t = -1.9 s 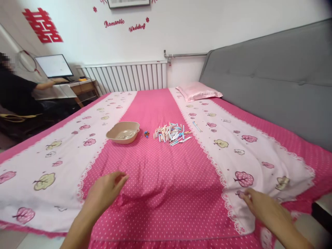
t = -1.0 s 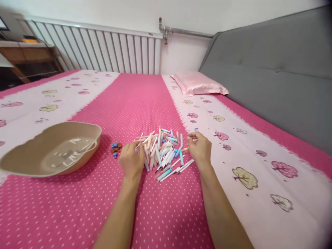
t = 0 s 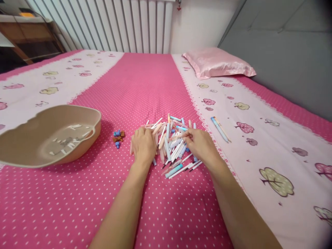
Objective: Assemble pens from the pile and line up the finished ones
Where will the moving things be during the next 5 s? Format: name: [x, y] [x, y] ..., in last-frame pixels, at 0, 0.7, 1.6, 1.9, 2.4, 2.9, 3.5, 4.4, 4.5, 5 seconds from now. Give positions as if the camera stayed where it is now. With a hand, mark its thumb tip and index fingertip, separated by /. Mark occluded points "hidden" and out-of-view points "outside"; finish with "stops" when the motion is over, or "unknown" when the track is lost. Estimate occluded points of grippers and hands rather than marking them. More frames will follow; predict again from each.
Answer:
peach pen barrel: hidden [146, 125] [174, 136] [174, 135] [175, 138] [174, 138] [147, 126] stops
white pen refill: hidden hidden [206, 108] [201, 111] [183, 120] [175, 131] [145, 120] stops
left hand: [153, 133]/[153, 133] [147, 131]/[150, 128] [168, 144]/[173, 137] [168, 144]/[173, 137] [177, 142]/[179, 137] [178, 140]/[181, 136] [151, 129]/[149, 127] stops
right hand: [186, 137]/[183, 139] [186, 145]/[180, 147] [197, 114]/[199, 112] [192, 116]/[195, 116] [178, 127]/[177, 127] [177, 131]/[172, 115] [187, 134]/[181, 129] [185, 143]/[173, 141] [185, 143]/[174, 142] [177, 146]/[165, 142]

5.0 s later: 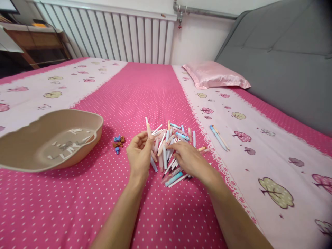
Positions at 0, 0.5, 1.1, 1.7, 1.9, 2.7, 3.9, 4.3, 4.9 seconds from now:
peach pen barrel: [149, 132] [150, 132] [150, 132] [150, 132] [151, 132] [174, 145] stops
white pen refill: [148, 126] [148, 126] [148, 125] [149, 126] [150, 126] [177, 138] [177, 138] hidden hidden
pale blue pen tube with turquoise end: [183, 137] [183, 137] [182, 136] [181, 137] [180, 133] [193, 122] [183, 126] [181, 126] [181, 127]
left hand: [154, 135]/[150, 134] [154, 135]/[150, 134] [154, 135]/[150, 134] [155, 136]/[151, 134] [155, 136]/[151, 134] [176, 148]/[176, 144] [176, 148]/[178, 143] [177, 149]/[178, 145] [178, 149]/[180, 146]
right hand: [178, 153]/[166, 148] [174, 154]/[165, 149] [188, 141]/[183, 133] [186, 141]/[182, 134] [182, 138]/[177, 132] [188, 126]/[188, 125] [179, 133]/[175, 129] stops

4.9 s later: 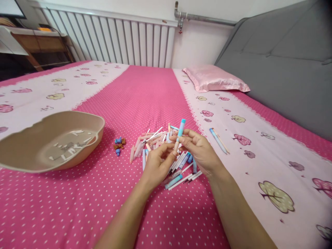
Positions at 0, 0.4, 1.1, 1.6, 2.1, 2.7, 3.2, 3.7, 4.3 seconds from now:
peach pen barrel: [176, 146] [177, 147] [176, 146] [177, 146] [176, 147] [177, 147] [176, 147] [178, 147] [147, 134]
pale blue pen tube with turquoise end: [181, 129] [181, 131] [179, 129] [181, 129] [179, 130] [182, 130] [180, 131] [184, 128] [184, 138]
left hand: [179, 151]/[180, 148] [181, 154]/[178, 150] [180, 152]/[180, 147] [181, 152]/[181, 149] [179, 151]/[181, 147] [180, 152]/[182, 150] [178, 152]/[181, 148] [178, 153]/[181, 152] [151, 136]/[150, 135]
right hand: [177, 137]/[175, 134] [176, 141]/[178, 136] [180, 136]/[174, 127] [177, 140]/[177, 132] [181, 134]/[177, 130] [178, 138]/[180, 134] [179, 135]/[178, 131] [181, 134]/[182, 128] [185, 144]/[186, 140]

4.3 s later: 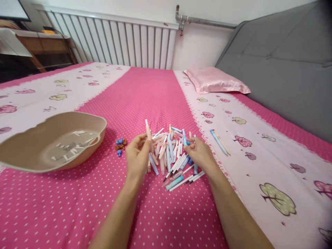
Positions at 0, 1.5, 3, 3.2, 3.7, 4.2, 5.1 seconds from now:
peach pen barrel: [149, 135] [141, 135] hidden [138, 139] [144, 141] [159, 145] [162, 146]
white pen refill: [147, 127] [139, 128] hidden [137, 134] [144, 135] [161, 138] [164, 140]
left hand: [153, 137]/[152, 136] [144, 138]/[144, 136] unknown
right hand: [186, 146]/[187, 141] [198, 136]/[197, 130] [175, 155]/[170, 151] [174, 155]/[167, 146] [156, 165]/[153, 160] [166, 156]/[165, 156] [167, 152]/[166, 146]

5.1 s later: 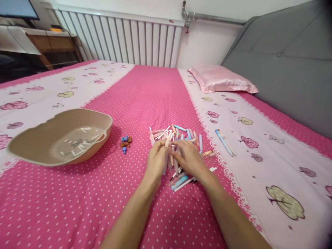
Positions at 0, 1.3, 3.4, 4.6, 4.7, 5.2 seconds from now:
peach pen barrel: [167, 144] [149, 137] stops
white pen refill: [169, 138] [148, 130] stops
left hand: [169, 147]/[170, 148] [152, 141]/[154, 141] [154, 142]/[156, 138] unknown
right hand: [172, 150]/[171, 145] [164, 156]/[162, 151] [165, 154]/[162, 151] [166, 155]/[162, 152] [166, 154]/[162, 152] [168, 152]/[160, 147]

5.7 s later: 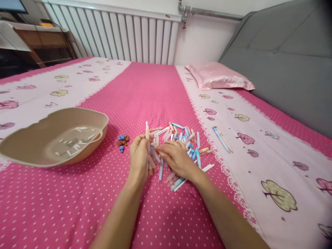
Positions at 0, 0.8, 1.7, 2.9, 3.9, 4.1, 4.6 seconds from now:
peach pen barrel: [147, 134] [159, 137] [171, 146] [171, 144] [150, 135] stops
white pen refill: [147, 128] [161, 130] [176, 141] [176, 139] [151, 128] [151, 128] [148, 128]
translucent pink pen tube: hidden [183, 130] [188, 128] [183, 128] [176, 144] hidden hidden
left hand: [149, 139]/[151, 139] [161, 141]/[163, 140] [170, 151]/[173, 152] [172, 149]/[174, 153] [152, 138]/[154, 138] stops
right hand: [162, 152]/[155, 148] [181, 133]/[180, 127] [187, 129]/[187, 127] [179, 134]/[179, 129] [174, 145]/[174, 143] [181, 140]/[178, 139] [194, 138]/[187, 131]

